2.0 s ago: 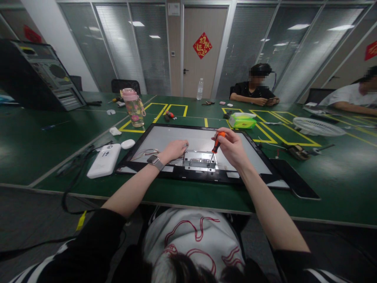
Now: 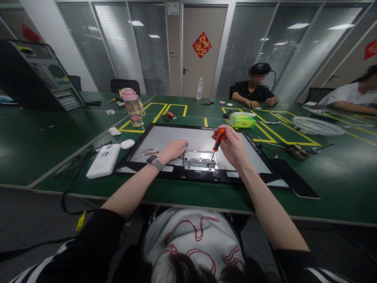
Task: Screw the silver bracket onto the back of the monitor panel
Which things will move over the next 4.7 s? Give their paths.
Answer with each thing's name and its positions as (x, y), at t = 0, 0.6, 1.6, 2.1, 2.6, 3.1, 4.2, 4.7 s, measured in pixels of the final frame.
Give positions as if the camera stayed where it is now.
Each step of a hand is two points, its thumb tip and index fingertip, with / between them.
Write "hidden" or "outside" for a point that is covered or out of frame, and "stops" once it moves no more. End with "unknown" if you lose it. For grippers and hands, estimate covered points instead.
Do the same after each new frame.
right hand: (225, 129)/(219, 129) (222, 132)/(220, 130) (218, 133)/(217, 128) (220, 133)/(217, 127) (223, 130)/(220, 127) stops

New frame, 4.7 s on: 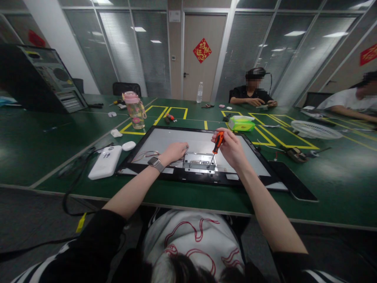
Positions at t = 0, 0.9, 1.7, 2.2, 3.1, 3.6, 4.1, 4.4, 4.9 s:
right hand: (224, 132)/(217, 131) (217, 136)/(217, 132) (218, 137)/(218, 131) (220, 135)/(220, 133) (217, 137)/(216, 131) (224, 132)/(216, 130) (222, 133)/(216, 130) (221, 134)/(218, 133) (214, 139)/(215, 132)

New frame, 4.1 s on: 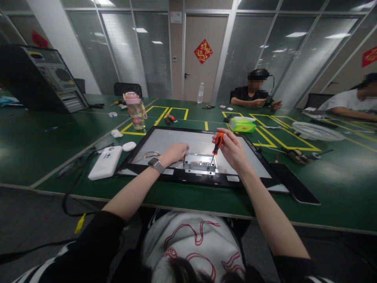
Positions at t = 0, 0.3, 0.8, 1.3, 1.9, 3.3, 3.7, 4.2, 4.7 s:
right hand: (223, 134)/(217, 131) (222, 136)/(219, 134) (215, 140)/(216, 133) (219, 137)/(219, 133) (223, 135)/(218, 130) stops

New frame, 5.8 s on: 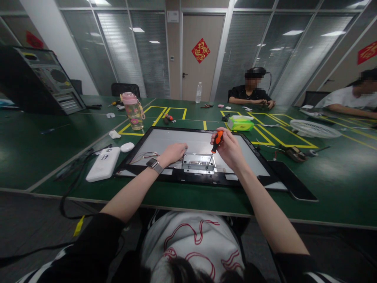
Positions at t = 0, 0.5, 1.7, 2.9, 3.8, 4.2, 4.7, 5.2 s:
orange and black screwdriver: (214, 148) (214, 148) (215, 149) (202, 147) (193, 148) (195, 148) stops
right hand: (223, 132)/(218, 131) (223, 132)/(218, 130) (216, 137)/(216, 130) (206, 139)/(207, 129) (195, 143)/(192, 132) (202, 137)/(195, 131) (208, 134)/(201, 130) (208, 135)/(200, 130)

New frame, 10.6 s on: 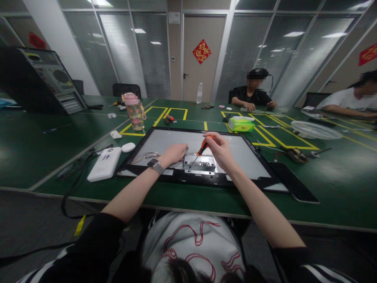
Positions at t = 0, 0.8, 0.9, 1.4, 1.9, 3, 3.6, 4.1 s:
right hand: (206, 138)/(203, 136) (208, 137)/(204, 133) (206, 138)/(204, 135) (202, 141)/(200, 131) (205, 140)/(202, 132) (210, 135)/(204, 132) (207, 138)/(202, 128) (205, 139)/(203, 133)

